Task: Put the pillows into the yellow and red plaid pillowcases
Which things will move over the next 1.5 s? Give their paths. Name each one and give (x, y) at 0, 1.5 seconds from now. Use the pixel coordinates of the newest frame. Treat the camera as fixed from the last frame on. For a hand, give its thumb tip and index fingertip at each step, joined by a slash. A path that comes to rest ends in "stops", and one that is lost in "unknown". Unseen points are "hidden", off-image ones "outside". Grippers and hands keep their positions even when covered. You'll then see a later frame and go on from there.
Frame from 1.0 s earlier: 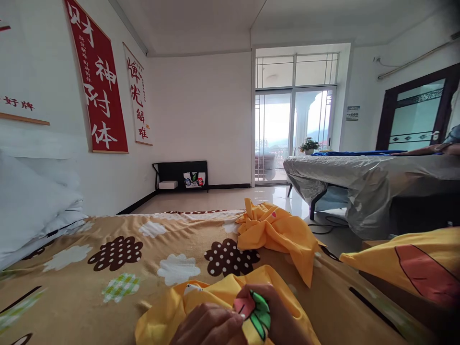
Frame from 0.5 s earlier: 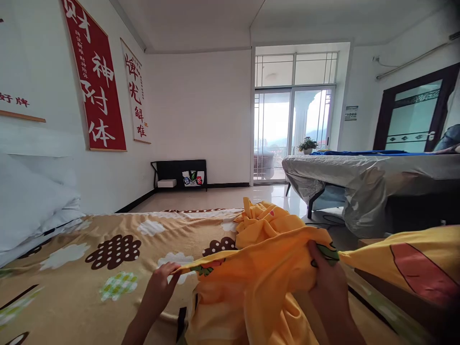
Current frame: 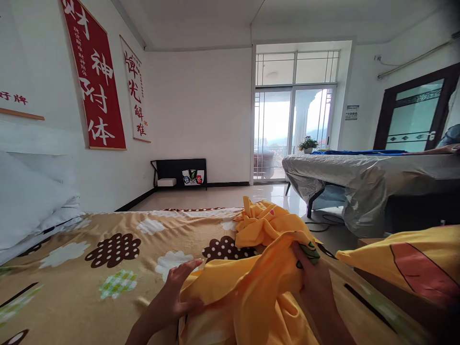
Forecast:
yellow carrot-print pillowcase: (248, 292) outside
left hand: (200, 295)/(201, 264) (217, 286)/(207, 211)
right hand: (290, 243)/(289, 242) (205, 238)/(205, 236)

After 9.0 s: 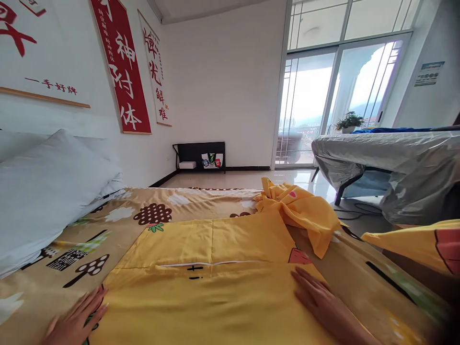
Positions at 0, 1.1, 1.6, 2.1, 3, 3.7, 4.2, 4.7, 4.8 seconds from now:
yellow carrot-print pillowcase: (208, 283) (217, 259) (214, 255) (217, 257) (213, 262) (209, 279) (212, 276) (211, 285) (209, 287)
left hand: (107, 306)/(116, 288) (174, 230)/(172, 225) (174, 231)/(172, 224) (178, 229)/(177, 223) (163, 233)/(162, 227) (141, 270)/(144, 255) unknown
right hand: (292, 288)/(287, 270) (264, 221)/(265, 213) (265, 205)/(268, 200) (256, 209)/(257, 203) (257, 226)/(260, 218) (277, 254)/(274, 242) outside/(245, 323) (221, 294)/(218, 275) (204, 312)/(205, 281)

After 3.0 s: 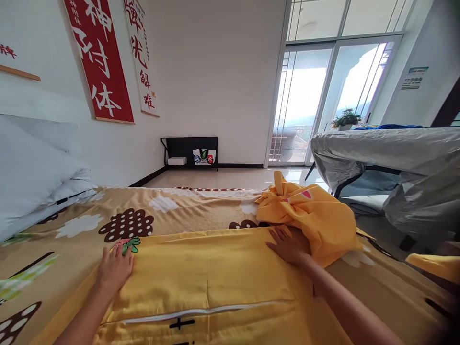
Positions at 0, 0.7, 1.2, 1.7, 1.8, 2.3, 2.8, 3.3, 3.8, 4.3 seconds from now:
yellow carrot-print pillowcase: (208, 302) outside outside outside outside outside outside outside outside outside
left hand: (136, 259)/(136, 247) (84, 341)/(97, 306) unknown
right hand: (266, 243)/(268, 230) (306, 297)/(296, 273) outside outside outside outside outside/(284, 311) (254, 283)/(251, 263) (244, 339)/(232, 303) outside

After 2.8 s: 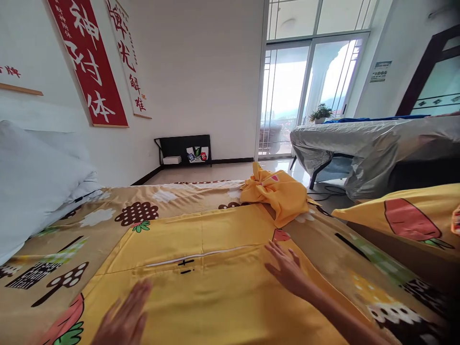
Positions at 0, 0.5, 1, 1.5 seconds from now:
yellow carrot-print pillowcase: (208, 280) (207, 271) (212, 269) (219, 265)
left hand: (160, 308)/(173, 280) (151, 253)/(150, 242) (180, 252)/(182, 240) (203, 247)/(206, 238)
right hand: (254, 262)/(250, 246) (234, 236)/(233, 227) (224, 258)/(218, 246) (212, 284)/(206, 269)

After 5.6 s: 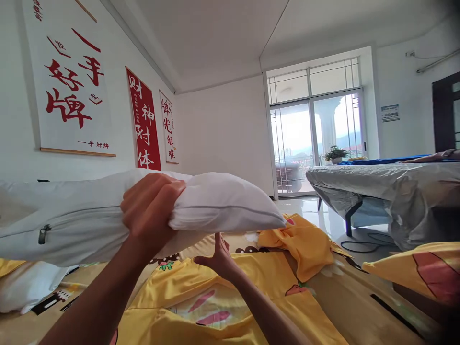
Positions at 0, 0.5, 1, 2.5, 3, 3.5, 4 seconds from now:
white pillow: (122, 216) (195, 131) (247, 247) (302, 285) (296, 278) (301, 279) (305, 284)
right hand: (195, 256)/(210, 224) (252, 183)/(323, 127) (239, 245)/(241, 186) (216, 253)/(206, 247) (220, 244)/(210, 240) (221, 271)/(208, 270) (192, 320)/(210, 291)

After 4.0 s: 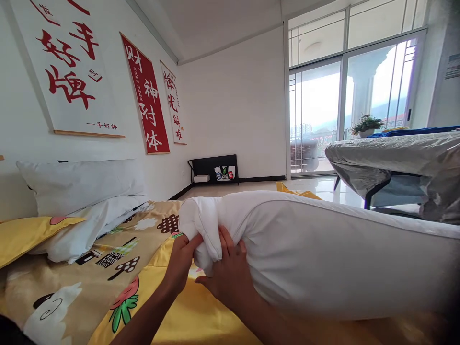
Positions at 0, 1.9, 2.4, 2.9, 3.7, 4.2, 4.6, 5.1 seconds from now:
yellow carrot-print pillowcase: (183, 311) (160, 271) (170, 275) (180, 278) (173, 287) (173, 287) (173, 291) (181, 285)
white pillow: (309, 257) (268, 255) (271, 255) (267, 249) (256, 252) (267, 261) (256, 260) (275, 263)
left hand: (207, 234)/(207, 236) (192, 283)/(195, 291) unknown
right hand: (194, 280)/(211, 258) (208, 248)/(205, 248) (208, 246)/(208, 246) (209, 242)/(209, 242) (194, 257)/(195, 257) (198, 262)/(194, 250) (199, 273)/(192, 254) (202, 250)/(195, 249)

